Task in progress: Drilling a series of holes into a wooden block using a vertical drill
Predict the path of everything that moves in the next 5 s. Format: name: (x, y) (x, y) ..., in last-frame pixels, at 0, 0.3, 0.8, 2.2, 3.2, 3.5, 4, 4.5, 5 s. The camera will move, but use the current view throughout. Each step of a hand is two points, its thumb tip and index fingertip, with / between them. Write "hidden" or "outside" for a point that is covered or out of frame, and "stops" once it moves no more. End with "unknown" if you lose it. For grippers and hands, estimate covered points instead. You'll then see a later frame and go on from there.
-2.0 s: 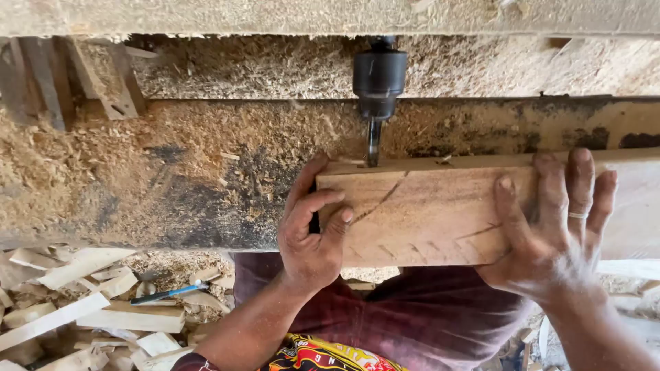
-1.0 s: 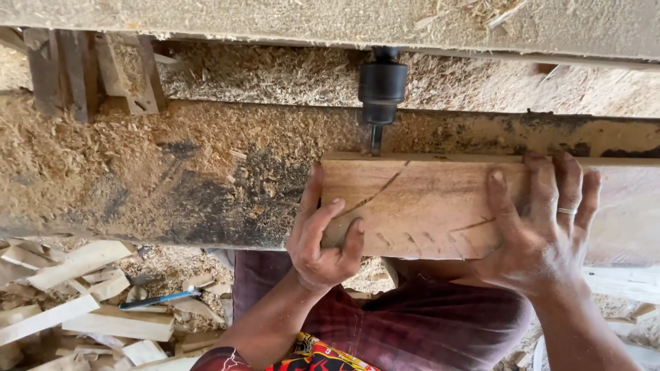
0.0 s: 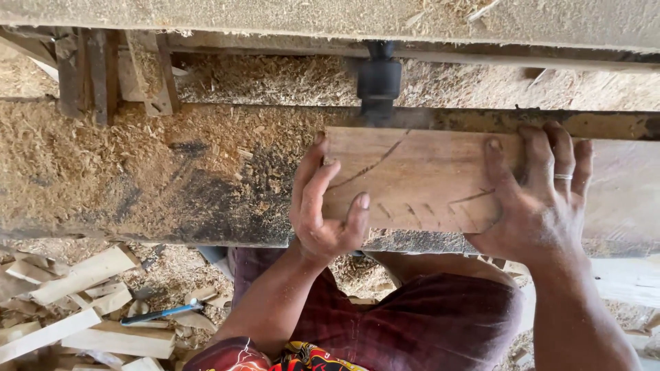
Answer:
wooden plank with pencil marks: (488, 185) (481, 190) (491, 232) (458, 184) (478, 188) (490, 186) (502, 180) (508, 178) (509, 172)
left hand: (360, 188)/(332, 165) (361, 187)/(325, 152) (363, 239)/(355, 207) (364, 213)/(358, 202) (363, 211)/(362, 200) (366, 208)/(364, 203) (367, 200)/(363, 195) (367, 194)/(364, 191) (369, 182)/(361, 176)
right hand: (475, 210)/(486, 136) (483, 219)/(489, 133) (476, 251)/(469, 185) (472, 200)/(481, 173) (488, 202)/(477, 162) (495, 200)/(479, 154) (501, 200)/(484, 148) (468, 199)/(485, 147) (508, 211)/(491, 143)

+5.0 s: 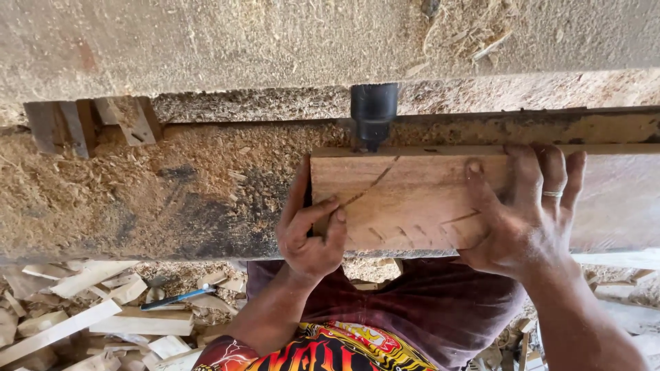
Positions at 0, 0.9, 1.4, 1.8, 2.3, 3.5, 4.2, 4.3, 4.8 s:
wooden plank with pencil marks: (483, 199) (476, 211) (464, 219) (458, 210) (458, 206) (463, 195) (458, 184) (458, 187) (447, 220)
left hand: (345, 211)/(336, 205) (361, 221)/(349, 178) (353, 246)/(346, 238) (347, 239)/(343, 231) (350, 230)/(344, 227) (335, 214)/(322, 216) (333, 202)/(318, 193) (330, 202)/(315, 194) (352, 238)/(337, 197)
right hand: (485, 228)/(468, 164) (475, 219)/(460, 164) (468, 232)/(449, 189) (475, 241)/(453, 188) (471, 228)/(453, 183) (469, 211)/(461, 169) (477, 203)/(460, 153) (482, 196)/(457, 156) (461, 224)/(440, 176)

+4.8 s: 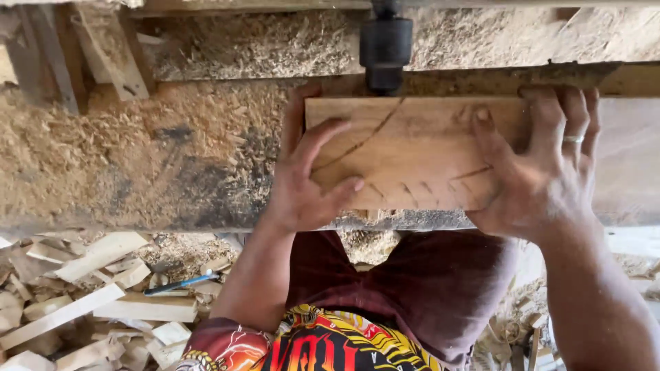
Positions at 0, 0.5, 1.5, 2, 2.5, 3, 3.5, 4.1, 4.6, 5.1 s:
wooden plank with pencil marks: (480, 155) (480, 160) (476, 138) (473, 146) (487, 145) (495, 135) (490, 125) (487, 109) (487, 127) (475, 173)
left hand: (371, 174)/(357, 121) (370, 194)/(356, 163) (355, 174)/(341, 176) (350, 179)/(347, 158) (358, 177)/(351, 163) (357, 171)/(348, 159) (357, 162)/(347, 152) (355, 147)/(344, 132) (370, 147)/(338, 88) (364, 205)/(355, 200)
right hand: (489, 172)/(471, 110) (488, 191)/(460, 135) (481, 156)/(466, 116) (481, 165)/(464, 124) (489, 163)/(469, 122) (488, 154)/(477, 108) (493, 144)/(474, 97) (485, 138)/(476, 88) (498, 152)/(477, 97) (470, 200)/(455, 151)

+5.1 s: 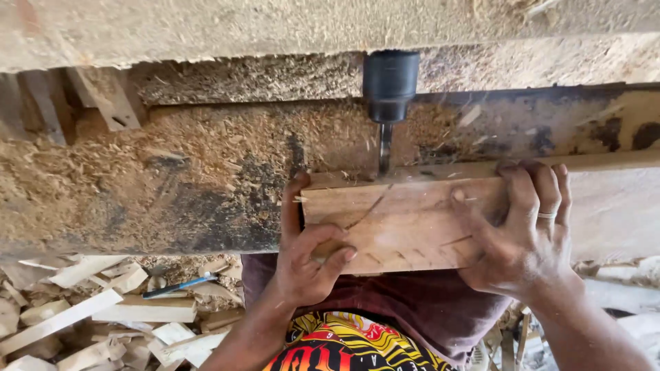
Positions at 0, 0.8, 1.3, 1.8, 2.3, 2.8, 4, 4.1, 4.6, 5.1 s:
wooden plank with pencil marks: (476, 216) (472, 197) (473, 200) (489, 204) (489, 197) (487, 187) (495, 204) (486, 210) (463, 206) (459, 198)
left hand: (358, 250)/(348, 242) (347, 234)/(331, 238) (341, 235)/(329, 240) (348, 234)/(343, 228) (352, 233)/(347, 225) (351, 223)/(344, 213) (372, 226)/(348, 181) (365, 237)/(355, 206) (348, 245)/(347, 232) (341, 243)/(345, 235)
right hand: (470, 237)/(454, 190) (467, 205)/(455, 171) (468, 203)/(452, 174) (472, 218)/(461, 175) (481, 202)/(463, 166) (482, 199)/(469, 155) (487, 218)/(474, 171) (491, 214)/(471, 164) (465, 227)/(438, 180) (449, 211)/(443, 176)

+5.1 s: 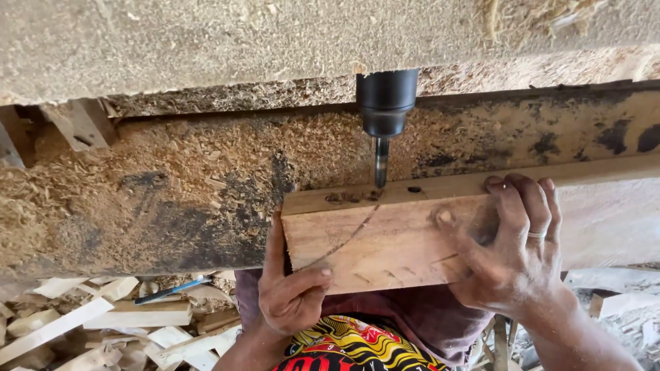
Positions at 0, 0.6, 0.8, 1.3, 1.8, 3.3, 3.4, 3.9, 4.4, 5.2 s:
wooden plank with pencil marks: (461, 230) (463, 228) (467, 231) (465, 233) (473, 228) (464, 246) (466, 245) (462, 228) (459, 221) (464, 219)
left hand: (328, 274)/(333, 269) (330, 271)/(327, 261) (327, 262)/(323, 251) (324, 261)/(321, 255) (324, 255)/(321, 247) (332, 284)/(312, 242) (329, 283)/(317, 233) (310, 257)/(339, 227) (327, 270)/(341, 225) (341, 271)/(344, 219)
right hand: (448, 241)/(442, 205) (454, 238)/(441, 200) (454, 243)/(438, 203) (458, 243)/(438, 200) (467, 241)/(451, 191) (464, 278)/(493, 189) (457, 270)/(494, 197) (491, 225)/(483, 200) (487, 227)/(489, 194) (512, 219)/(495, 192)

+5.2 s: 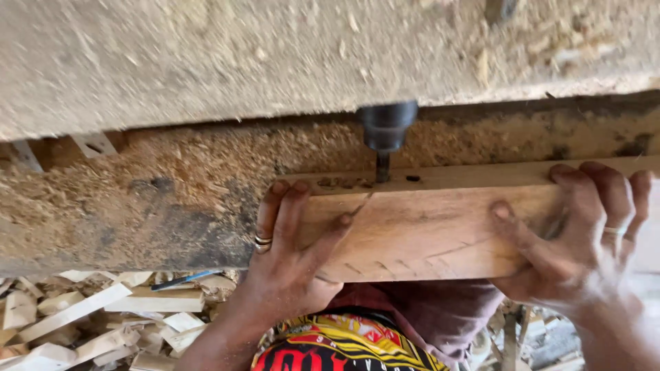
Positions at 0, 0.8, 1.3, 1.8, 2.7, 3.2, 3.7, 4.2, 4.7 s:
wooden plank with pencil marks: (464, 223) (467, 224) (467, 227) (472, 229) (477, 232) (478, 224) (484, 214) (487, 216) (479, 250)
left hand: (346, 270)/(348, 221) (325, 276)/(345, 229) (331, 272)/(343, 235) (335, 270)/(345, 235) (325, 276)/(349, 235) (338, 268)/(346, 223) (350, 254)/(349, 212) (342, 208)/(352, 210) (356, 242)/(335, 241)
right hand: (514, 222)/(496, 196) (489, 226)/(484, 201) (483, 223)/(487, 198) (494, 229)/(489, 198) (522, 245)/(487, 204) (525, 231)/(490, 193) (530, 232)/(497, 185) (528, 225)/(509, 182) (517, 244)/(493, 203)

